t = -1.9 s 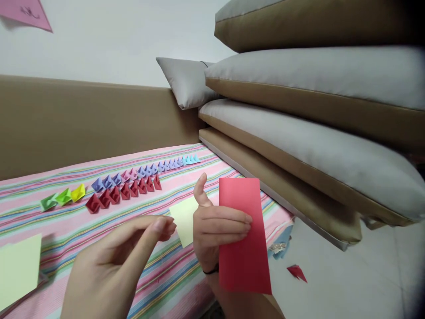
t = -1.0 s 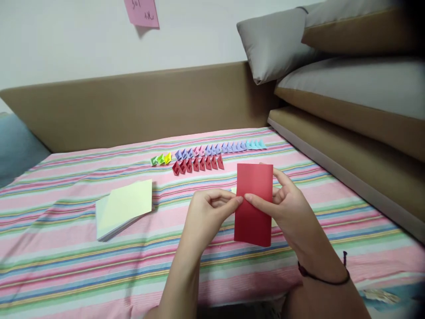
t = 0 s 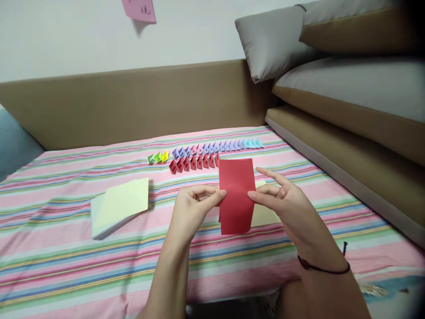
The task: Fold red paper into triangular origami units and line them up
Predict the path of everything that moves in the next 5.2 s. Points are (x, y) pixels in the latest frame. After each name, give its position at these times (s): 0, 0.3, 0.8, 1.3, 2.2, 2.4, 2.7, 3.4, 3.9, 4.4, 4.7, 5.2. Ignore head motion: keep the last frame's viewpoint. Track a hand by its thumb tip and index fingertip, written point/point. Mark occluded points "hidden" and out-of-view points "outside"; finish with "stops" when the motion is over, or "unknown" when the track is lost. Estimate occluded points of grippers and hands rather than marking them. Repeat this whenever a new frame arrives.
red paper sheet: (236, 196) (237, 195) (238, 202) (240, 203) (242, 209) (243, 212) (242, 211) (236, 198) (231, 192) (225, 185) (219, 183) (230, 191)
left hand: (227, 192)/(226, 197) (227, 192)/(226, 197) (230, 196)/(227, 202) (230, 198)/(229, 204) (233, 203)/(232, 208) (234, 204)/(233, 209) (234, 206)/(233, 211) (227, 192)/(225, 197) (220, 187)/(221, 189) (212, 182)/(213, 183) (209, 181)/(209, 182) (219, 186)/(219, 190)
right hand: (251, 190)/(257, 168) (251, 190)/(254, 169) (248, 193)/(239, 190) (248, 188)/(243, 196) (256, 184)/(253, 193) (260, 180)/(254, 186) (262, 178)/(257, 181) (247, 189)/(237, 196) (240, 192)/(237, 207) (234, 198)/(230, 210) (232, 201)/(225, 207) (242, 187)/(237, 189)

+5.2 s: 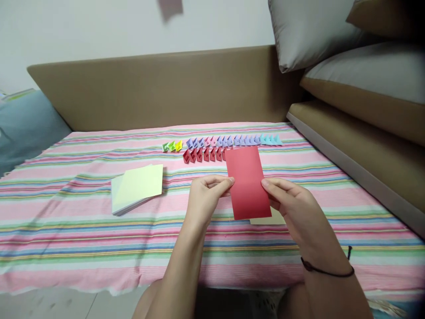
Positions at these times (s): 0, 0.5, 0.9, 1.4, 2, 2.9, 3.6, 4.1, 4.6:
red paper sheet: (248, 183) (245, 185) (245, 197) (236, 193) (238, 194) (243, 187) (244, 185) (244, 185) (247, 181)
left hand: (237, 177)/(236, 181) (239, 180)/(244, 167) (238, 190)/(244, 193) (217, 182)/(224, 177) (223, 184)/(227, 188) (237, 178)/(239, 182) (237, 178)/(239, 189) (237, 178)/(239, 188) (227, 174)/(233, 173)
right hand: (261, 181)/(255, 182) (259, 184)/(254, 187) (249, 192)/(243, 198) (253, 193)/(247, 200) (264, 191)/(256, 191) (253, 186)/(246, 189) (257, 183)/(253, 184) (259, 182)/(253, 182) (265, 179)/(260, 177)

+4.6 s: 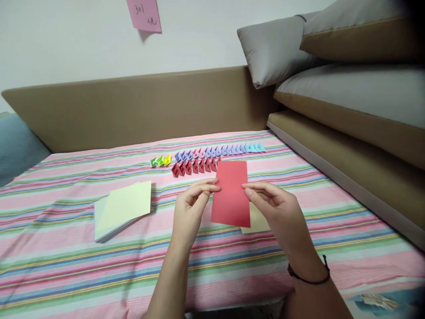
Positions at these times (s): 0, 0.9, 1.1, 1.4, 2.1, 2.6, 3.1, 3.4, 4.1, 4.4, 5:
red paper sheet: (232, 193) (225, 192) (225, 193) (226, 194) (225, 195) (222, 197) (228, 190) (227, 195) (224, 216) (219, 226) (226, 256)
left hand: (212, 188)/(218, 187) (222, 189)/(222, 183) (222, 190)/(222, 184) (223, 189)/(222, 182) (208, 181)/(227, 178) (207, 181)/(222, 178) (216, 188)/(223, 186) (223, 194)/(224, 198) (218, 218)/(221, 224) (215, 234)/(218, 236) (221, 272)/(226, 273)
right hand: (247, 190)/(244, 188) (245, 190)/(238, 190) (243, 192)/(233, 194) (240, 196)/(234, 200) (239, 195)/(239, 183) (230, 208)/(228, 207) (240, 195)/(235, 195) (237, 198)/(233, 198) (227, 227)/(223, 213) (223, 236)/(220, 221) (231, 276)/(224, 240)

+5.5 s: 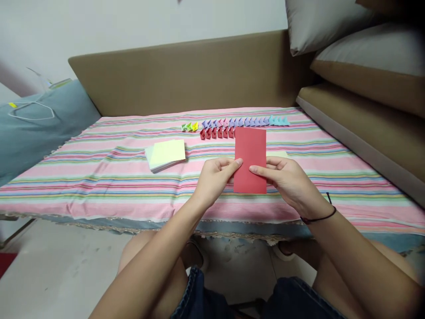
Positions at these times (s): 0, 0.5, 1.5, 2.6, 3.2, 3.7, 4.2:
red paper sheet: (250, 160) (257, 164) (253, 172) (255, 173) (258, 175) (254, 169) (250, 164)
left hand: (249, 160)/(250, 168) (252, 163)/(252, 175) (247, 160)/(248, 166) (254, 171)/(250, 181) (254, 174)/(251, 182) (251, 170)/(240, 180) (246, 167)/(243, 175)
right hand: (252, 167)/(248, 160) (257, 169)/(255, 165) (254, 182)/(252, 176) (255, 177)/(252, 173) (256, 174)/(251, 173) (262, 171)/(263, 175) (260, 169)/(254, 173)

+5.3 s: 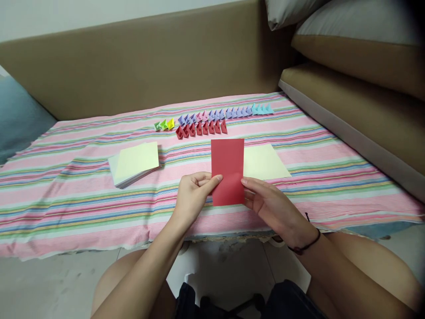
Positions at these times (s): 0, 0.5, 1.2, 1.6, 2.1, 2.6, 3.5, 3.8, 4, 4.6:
red paper sheet: (228, 172) (226, 170) (223, 168) (221, 191) stops
left hand: (223, 176)/(222, 185) (221, 175)/(221, 182) (220, 174)/(218, 182) (220, 190)/(210, 198) (219, 195)/(209, 198) stops
right hand: (244, 179)/(233, 176) (243, 181)/(235, 179) (241, 184)/(235, 185) (236, 189)/(229, 190) (231, 198)/(226, 197) (231, 206)/(226, 196) (228, 224)/(225, 196) (232, 206)/(228, 205) (231, 207)/(229, 201) (229, 206)/(231, 190)

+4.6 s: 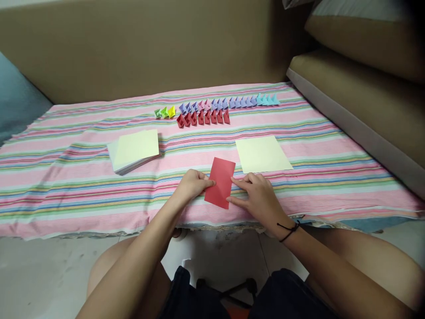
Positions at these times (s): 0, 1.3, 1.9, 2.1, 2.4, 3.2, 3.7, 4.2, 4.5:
red paper sheet: (220, 183) (219, 183) (219, 178) (223, 164) (236, 156) (232, 154) (240, 148) (246, 147) (244, 148)
left hand: (217, 183)/(207, 188) (216, 184)/(208, 188) (217, 180)/(208, 186) (220, 168)/(214, 176) (230, 162)/(227, 168) (233, 154)/(229, 159) (210, 141)/(210, 153) (233, 155)/(228, 139) (233, 156)/(235, 146)
right hand: (228, 196)/(230, 180) (226, 196)/(233, 170) (231, 185)/(236, 167) (244, 168)/(244, 166) (248, 154)/(245, 161) (222, 167)/(222, 140) (258, 141)/(243, 135) (246, 150)/(239, 142) (243, 154)/(245, 139)

